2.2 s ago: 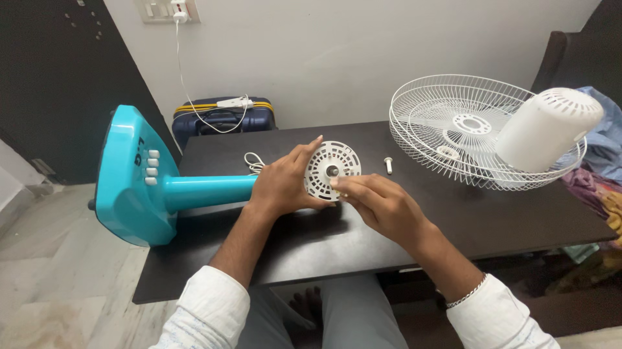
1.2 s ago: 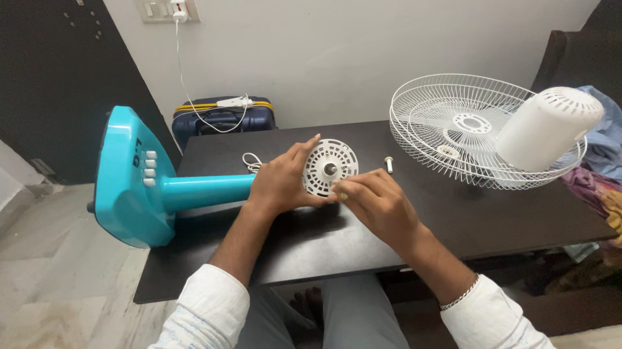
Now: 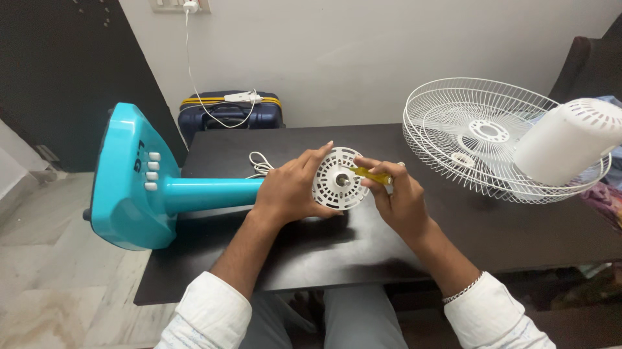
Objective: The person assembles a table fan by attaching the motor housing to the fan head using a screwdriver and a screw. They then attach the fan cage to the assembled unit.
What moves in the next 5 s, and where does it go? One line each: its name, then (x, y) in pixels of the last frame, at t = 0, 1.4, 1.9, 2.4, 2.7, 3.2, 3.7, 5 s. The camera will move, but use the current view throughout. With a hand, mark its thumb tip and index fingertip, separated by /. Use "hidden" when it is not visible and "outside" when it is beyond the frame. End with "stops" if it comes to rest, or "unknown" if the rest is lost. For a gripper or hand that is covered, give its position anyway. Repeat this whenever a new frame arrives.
yellow screwdriver: (370, 174) hidden hidden hidden hidden (350, 177) (350, 176) hidden
right hand: (362, 178)/(374, 169) (336, 189)/(338, 179) (342, 189)/(340, 182) (341, 199)/(343, 181) (350, 185)/(352, 169) (347, 191)/(342, 169) (356, 185)/(347, 165) (341, 195)/(330, 185)

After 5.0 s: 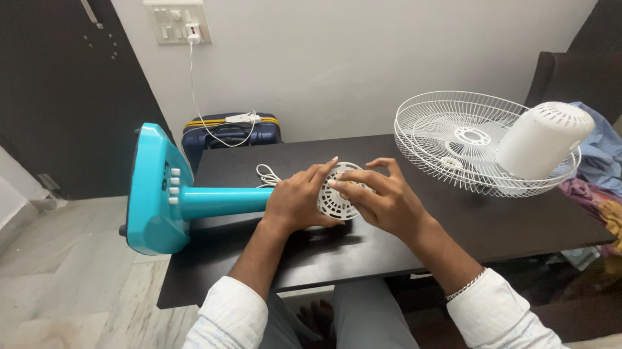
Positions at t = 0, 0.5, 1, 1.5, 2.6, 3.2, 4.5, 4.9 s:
teal table fan body with motor: (215, 201) (215, 201) (214, 203) (215, 202) (216, 202) (221, 199) (232, 196) (237, 194)
yellow screwdriver: hidden hidden (352, 180) (356, 178) (363, 171) (416, 175) (447, 200) (447, 200)
left hand: (339, 223)/(334, 158) (340, 224)/(334, 158) (340, 225)/(334, 158) (341, 225)/(334, 157) (341, 223)/(335, 156) (340, 223)/(341, 162) (331, 220)/(346, 172) (341, 204)/(342, 166)
right hand: (345, 197)/(335, 188) (350, 188)/(353, 177) (352, 189)/(345, 167) (358, 186)/(358, 169) (354, 174)/(364, 156) (414, 183)/(411, 157) (558, 251)/(523, 204) (577, 259)/(527, 193)

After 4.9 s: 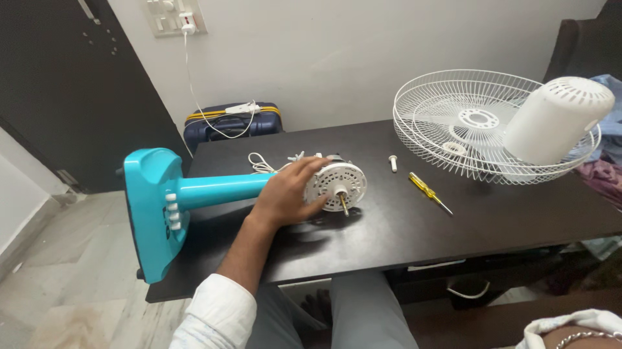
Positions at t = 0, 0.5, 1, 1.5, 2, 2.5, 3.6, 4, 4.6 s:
teal table fan body with motor: (216, 190) (217, 194) (216, 189) (214, 151) (225, 147) (237, 160) (235, 176) stops
left hand: (330, 197)/(329, 157) (295, 181)/(274, 172) (280, 199)/(268, 173) (275, 159)/(278, 132) (264, 159)/(278, 122) (278, 168)/(301, 139) (275, 196)/(287, 154) (290, 213)/(300, 148) (375, 178)/(381, 130)
right hand: (559, 255)/(505, 181) (462, 155)/(426, 132) (365, 163)/(355, 187) (351, 179)/(352, 154) (358, 185)/(364, 139) (363, 192)/(363, 157) (368, 165)/(375, 160) (409, 151)/(419, 144) (548, 122)/(619, 81)

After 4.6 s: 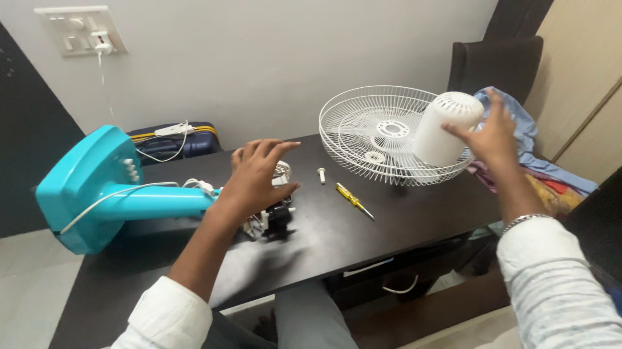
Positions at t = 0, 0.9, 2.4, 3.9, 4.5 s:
teal table fan body with motor: (155, 202) (155, 202) (158, 196) (152, 185) (149, 185)
white plastic motor housing cover: (447, 129) (421, 136) (329, 208) (294, 206) (296, 203)
left hand: (297, 189)/(297, 143) (321, 182)/(306, 148) (209, 212)/(201, 185) (226, 195)/(197, 180) (226, 198)/(197, 182)
right hand: (445, 129)/(490, 93) (403, 170)/(463, 141) (331, 256)/(361, 219) (290, 250)/(305, 210) (305, 247)/(317, 200)

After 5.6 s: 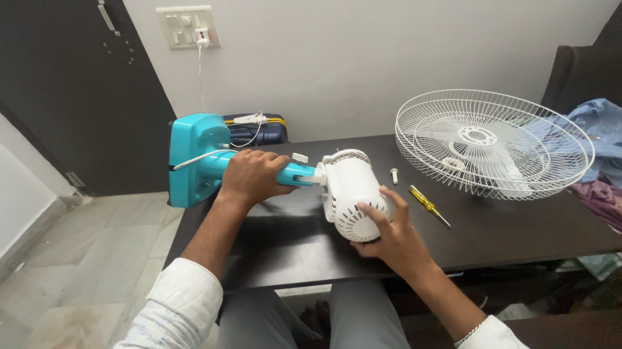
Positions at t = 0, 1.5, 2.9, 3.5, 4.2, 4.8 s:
teal table fan body with motor: (243, 168) (230, 167) (239, 173) (232, 181) stops
white plastic motor housing cover: (354, 199) (360, 193) (352, 161) (344, 165) stops
left hand: (294, 184)/(282, 163) (291, 196)/(275, 173) (298, 186)/(289, 155) (289, 194)/(284, 171) (312, 200)/(317, 157) (318, 186)/(320, 160)
right hand: (356, 245)/(362, 205) (361, 228)/(378, 196) (359, 203)/(365, 160) (354, 195)/(358, 161) (346, 213)/(360, 174) (348, 218)/(340, 200)

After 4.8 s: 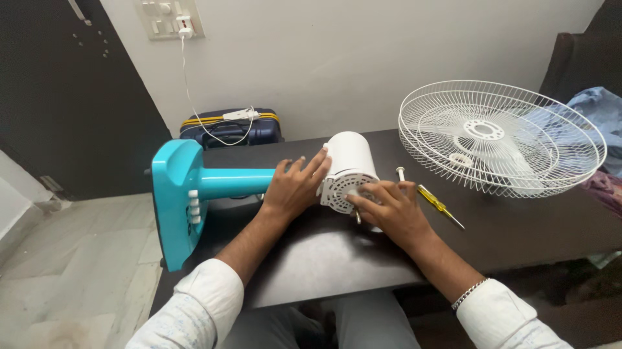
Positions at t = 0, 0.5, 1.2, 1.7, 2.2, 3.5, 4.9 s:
teal table fan body with motor: (233, 181) (232, 180) (230, 189) (229, 193) (226, 196) stops
white plastic motor housing cover: (349, 159) (349, 156) (353, 155) (351, 158) (350, 159) (366, 167) (364, 171)
left hand: (323, 184)/(325, 157) (323, 191)/(330, 156) (332, 191)/(325, 152) (330, 191)/(315, 155) (337, 190)/(321, 145) (362, 199)/(349, 129) (367, 204)/(349, 131)
right hand: (355, 216)/(347, 198) (358, 202)/(356, 198) (366, 172)/(364, 162) (356, 161)/(351, 146) (353, 161)/(351, 147) (343, 202)/(370, 137) (340, 200)/(369, 141)

